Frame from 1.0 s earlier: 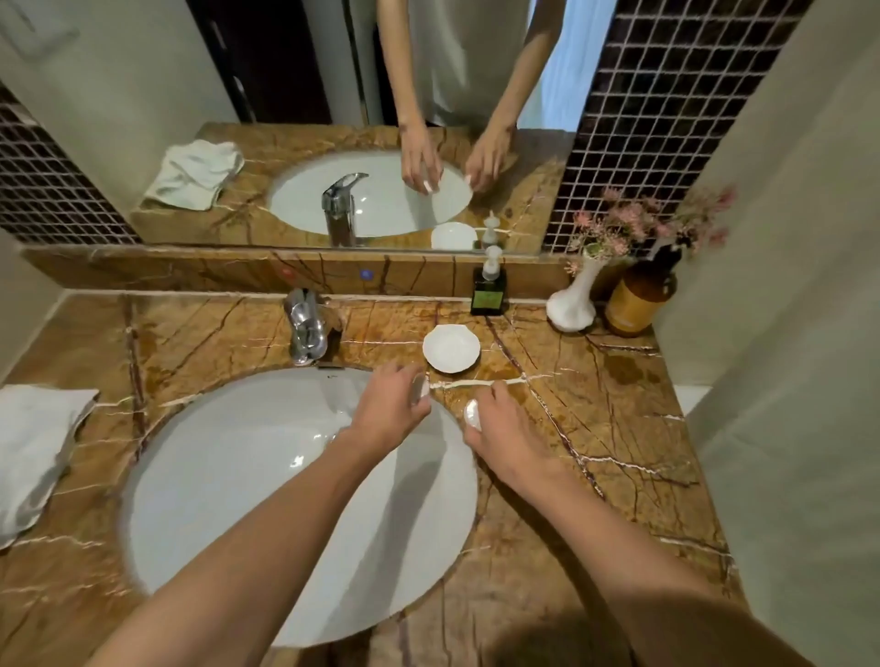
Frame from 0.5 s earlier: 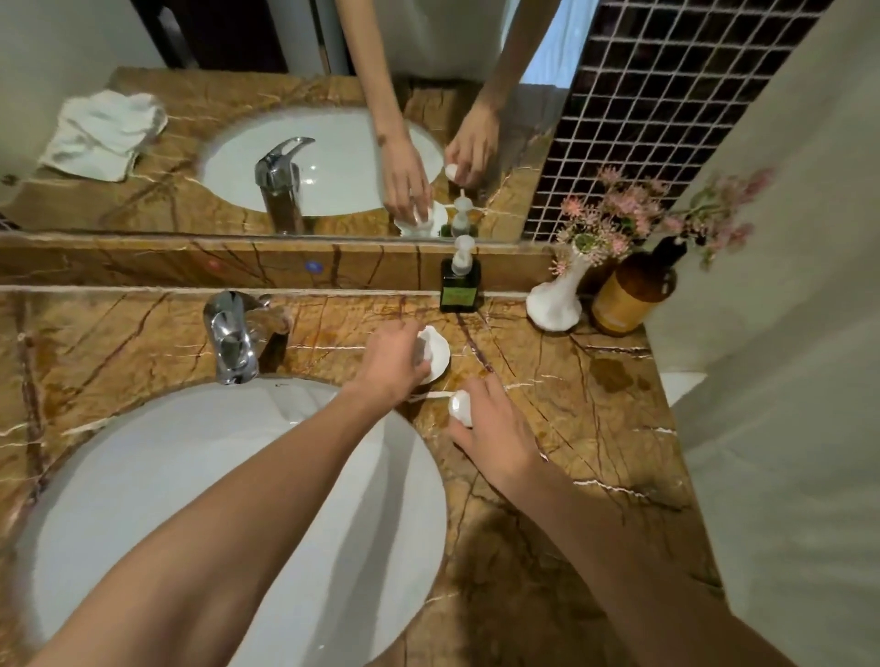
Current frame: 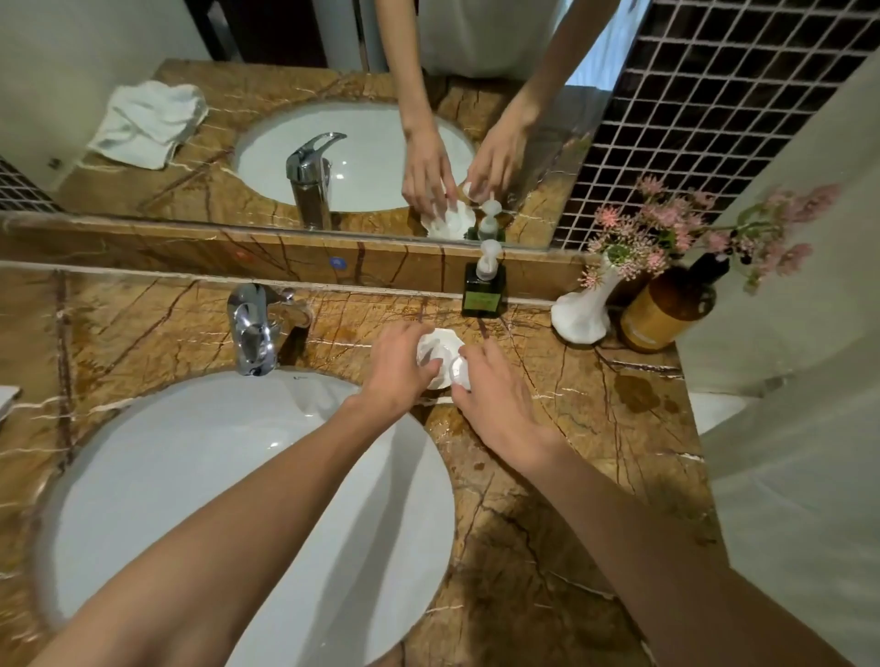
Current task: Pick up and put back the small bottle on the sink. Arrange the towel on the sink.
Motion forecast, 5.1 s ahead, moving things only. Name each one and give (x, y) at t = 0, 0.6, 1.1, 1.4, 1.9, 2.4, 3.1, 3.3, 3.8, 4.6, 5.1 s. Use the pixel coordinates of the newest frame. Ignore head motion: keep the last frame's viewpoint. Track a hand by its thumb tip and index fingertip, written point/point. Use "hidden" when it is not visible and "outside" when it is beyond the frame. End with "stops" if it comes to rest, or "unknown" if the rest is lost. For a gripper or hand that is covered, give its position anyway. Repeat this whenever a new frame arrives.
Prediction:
small white round lid: (461, 371) (428, 358) (437, 357) (437, 357) hidden hidden hidden hidden hidden hidden hidden
white folded towel: (6, 400) (6, 400) (6, 400) (6, 400) (6, 400) (6, 400) (36, 466) (32, 465) (41, 459) (35, 458) (13, 465)
left hand: (437, 357)/(429, 326) (366, 367)/(365, 341) (315, 409)/(309, 380) (182, 503)/(164, 460) outside outside outside outside outside outside outside
right hand: (456, 382)/(460, 346) (432, 367)/(432, 341) (341, 402)/(343, 363) (216, 492)/(212, 435) outside outside outside outside outside outside outside

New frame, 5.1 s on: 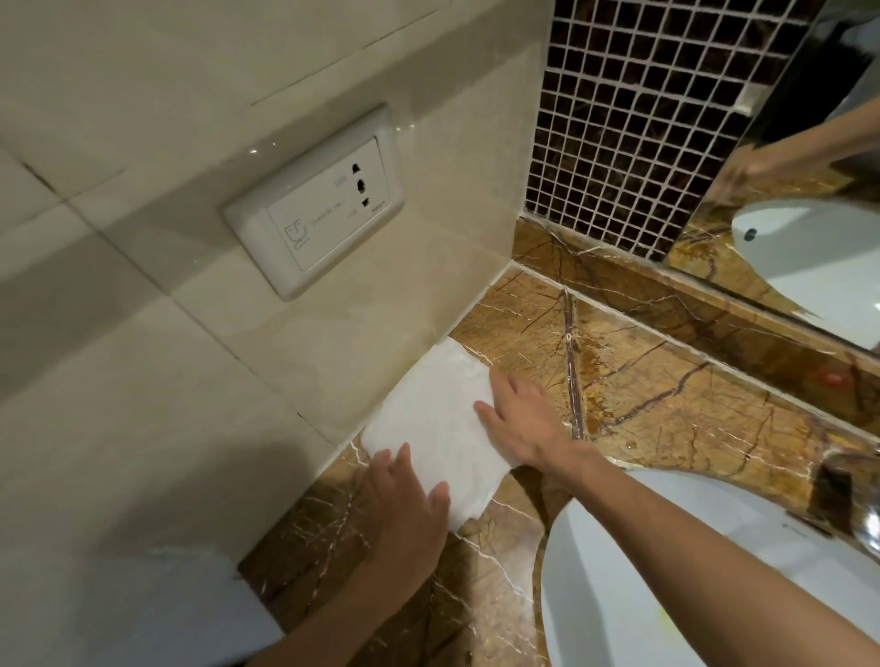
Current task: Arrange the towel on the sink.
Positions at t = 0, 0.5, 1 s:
left hand: (444, 479)/(405, 441) (445, 480)/(416, 445) (448, 447)/(424, 416)
right hand: (476, 400)/(489, 376) (476, 405)/(495, 378) (455, 413)/(462, 369)

